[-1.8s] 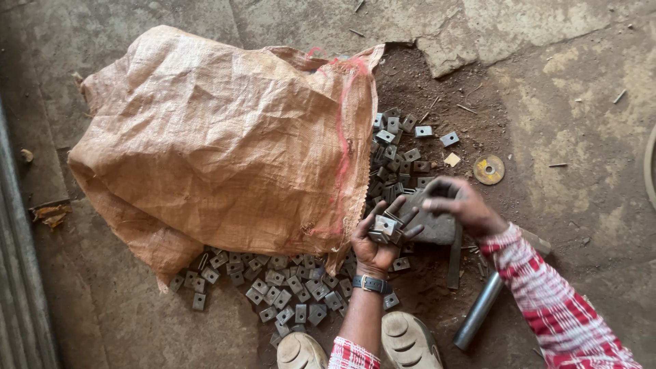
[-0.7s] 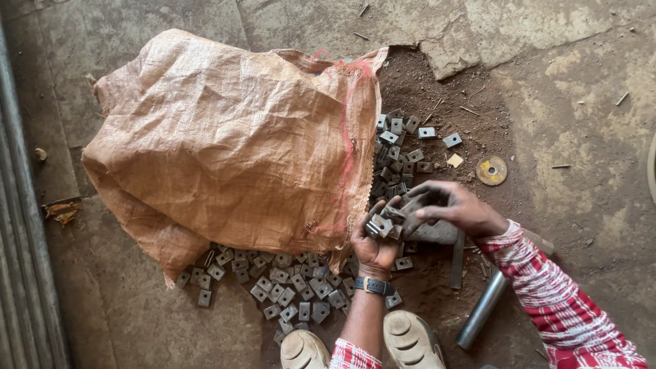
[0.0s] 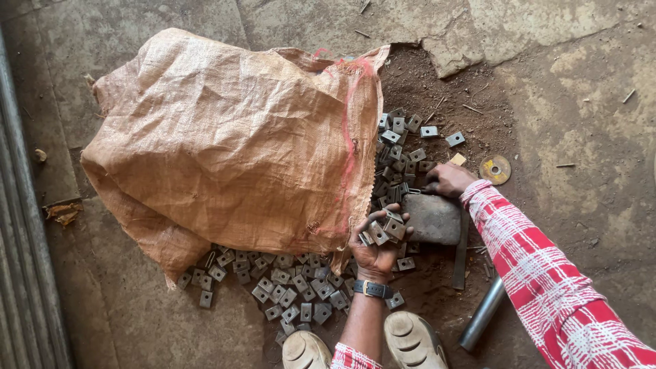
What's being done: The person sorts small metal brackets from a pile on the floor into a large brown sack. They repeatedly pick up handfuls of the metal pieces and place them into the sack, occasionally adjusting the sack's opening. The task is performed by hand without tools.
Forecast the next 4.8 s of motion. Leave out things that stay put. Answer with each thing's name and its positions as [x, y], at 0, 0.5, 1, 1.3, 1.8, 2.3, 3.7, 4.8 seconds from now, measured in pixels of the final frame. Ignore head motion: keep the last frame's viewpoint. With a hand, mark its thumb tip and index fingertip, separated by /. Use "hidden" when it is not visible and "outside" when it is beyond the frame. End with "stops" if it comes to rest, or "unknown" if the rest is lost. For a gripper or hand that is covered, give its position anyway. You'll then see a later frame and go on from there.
handful of small metal brackets: [383, 230] [379, 224] [378, 232] [367, 228] [369, 227] [361, 225] [376, 233] [414, 209]
left hand: [364, 218]/[382, 211] [358, 214]/[378, 202] [356, 224]/[378, 213] [346, 221]/[366, 209] [349, 221]/[369, 201] [337, 219]/[355, 202] [354, 223]/[376, 208] [412, 213]/[393, 196]
right hand: [428, 187]/[427, 186] [431, 185]/[428, 192] [429, 175]/[429, 158] [423, 164]/[424, 148] [407, 209]/[405, 204] [405, 263]/[388, 244] [409, 170]/[417, 161] [445, 200]/[419, 181]

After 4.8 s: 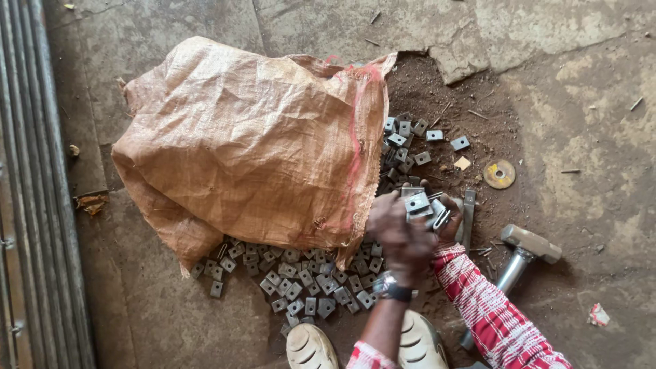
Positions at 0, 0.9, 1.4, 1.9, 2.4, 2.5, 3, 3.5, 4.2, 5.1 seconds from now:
large brown woven sack: [254, 154] [216, 164] [236, 160] [249, 146] stops
handful of small metal brackets: hidden hidden hidden hidden [408, 210] [392, 223] [389, 227] [389, 233] [390, 234] [394, 241]
left hand: [420, 211]/[402, 194] [189, 241]/[187, 240] [257, 219]/[253, 215] [348, 227]/[331, 213] [378, 208]/[391, 203] [373, 209]/[387, 204] [369, 211]/[383, 207] [372, 214]/[386, 213] [370, 216]/[385, 214] [372, 220]/[388, 216]
right hand: [454, 201]/[428, 182] [306, 130]/[284, 126] [394, 163]/[387, 150] [439, 170]/[427, 146] [426, 193]/[425, 193] [423, 188]/[426, 188] [412, 188]/[413, 184] [410, 200]/[416, 179] [407, 192]/[421, 200] [415, 201]/[413, 191]

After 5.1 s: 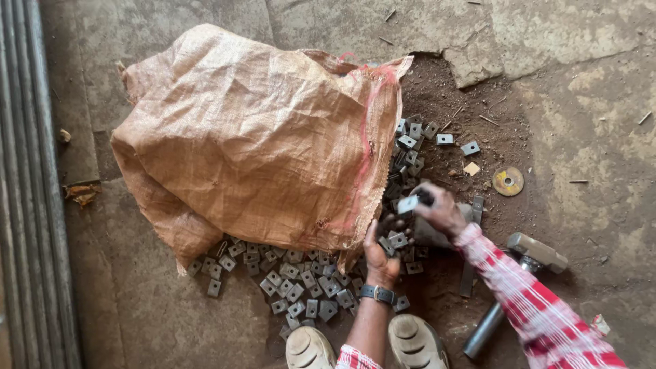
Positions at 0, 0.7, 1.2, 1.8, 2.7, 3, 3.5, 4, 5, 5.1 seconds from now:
left hand: [372, 219]/[389, 216] [380, 219]/[395, 214] [389, 223]/[398, 214] [375, 215]/[398, 210] [377, 221]/[399, 216] [376, 223]/[393, 214] [369, 226]/[386, 209] [371, 224]/[389, 211] [382, 234]/[388, 214] [380, 234]/[386, 215]
right hand: [417, 201]/[415, 190] [426, 185]/[431, 178] [416, 191]/[433, 188] [425, 204]/[425, 210] [412, 228]/[413, 218] [413, 170]/[414, 167] [409, 139]/[414, 134] [423, 165]/[421, 152] [406, 159]/[417, 149] [400, 153]/[413, 143]

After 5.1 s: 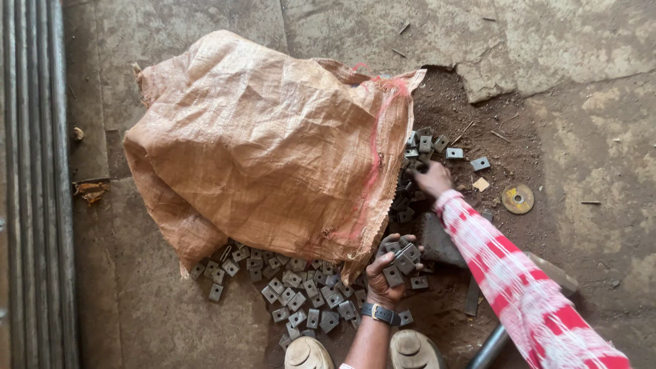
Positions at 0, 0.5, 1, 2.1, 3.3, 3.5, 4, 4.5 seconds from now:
large brown woven sack: [266, 153] [266, 153] [266, 153] [243, 179] [265, 156] [271, 158] stops
handful of small metal brackets: [400, 261] [401, 256] [435, 236] [315, 152] hidden hidden hidden hidden
small metal bracket with a hole: [480, 163] [480, 163] [480, 163] [480, 163] [475, 164] [477, 166] [444, 232] hidden
left hand: [391, 255]/[397, 235] [390, 248]/[396, 229] [457, 239]/[433, 208] [184, 258]/[187, 255] [370, 239]/[349, 216] [375, 236]/[356, 215] [398, 235]/[407, 231] [386, 255]/[402, 254]
right hand: [412, 172]/[425, 163] [432, 205]/[434, 209] [449, 234]/[430, 220] [323, 128]/[303, 129] [489, 178]/[480, 157] [485, 170]/[488, 165] [461, 221]/[455, 214] [411, 195]/[416, 185]

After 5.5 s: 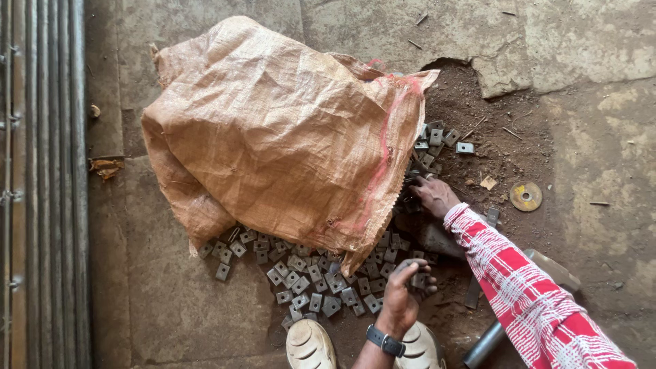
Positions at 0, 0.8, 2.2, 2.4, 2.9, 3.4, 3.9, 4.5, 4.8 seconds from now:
handful of small metal brackets: [417, 279] [414, 272] [410, 266] [410, 260] [408, 265] [405, 260] [404, 266] [402, 266] [397, 261]
left hand: [416, 264]/[423, 264] [397, 248]/[413, 244] [385, 241]/[409, 244] [385, 239]/[409, 236] [384, 245]/[408, 242] [379, 240]/[404, 231] [380, 246]/[405, 241] [376, 246]/[402, 242] [367, 244]/[397, 237]
right hand: [426, 191]/[410, 185] [426, 217]/[419, 195] [430, 205]/[431, 196] [427, 232]/[423, 228] [419, 208]/[418, 197] [438, 222]/[434, 214] [422, 192]/[411, 178] [423, 210]/[419, 186] [416, 200]/[416, 196]

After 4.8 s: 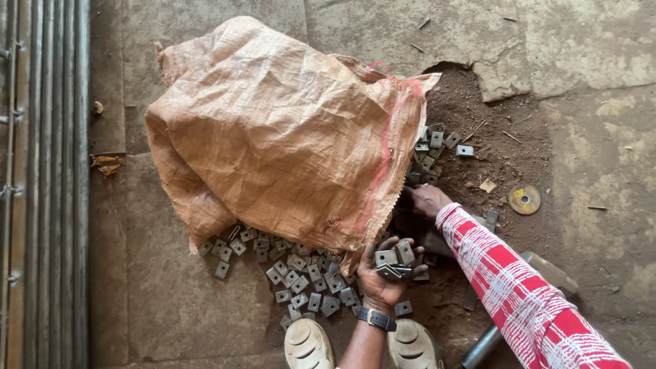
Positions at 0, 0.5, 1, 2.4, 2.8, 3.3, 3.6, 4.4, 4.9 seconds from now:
handful of small metal brackets: [396, 260] [399, 255] [401, 259] [400, 256] [411, 260] [407, 260] [404, 254] [438, 240] [436, 221]
left hand: [367, 244]/[396, 237] [373, 238]/[396, 228] [375, 244]/[401, 234] [370, 242]/[397, 230] [380, 239]/[411, 234] [389, 247]/[404, 240] [374, 238]/[398, 232] [444, 244]/[429, 224] [325, 230]/[322, 222]
right hand: [415, 200]/[414, 196] [423, 245]/[413, 234] [430, 189]/[428, 188] [438, 184]/[430, 162] [435, 236]/[431, 231] [414, 157]/[421, 152] [436, 163]/[429, 158] [461, 233]/[438, 219] [458, 200]/[430, 193]

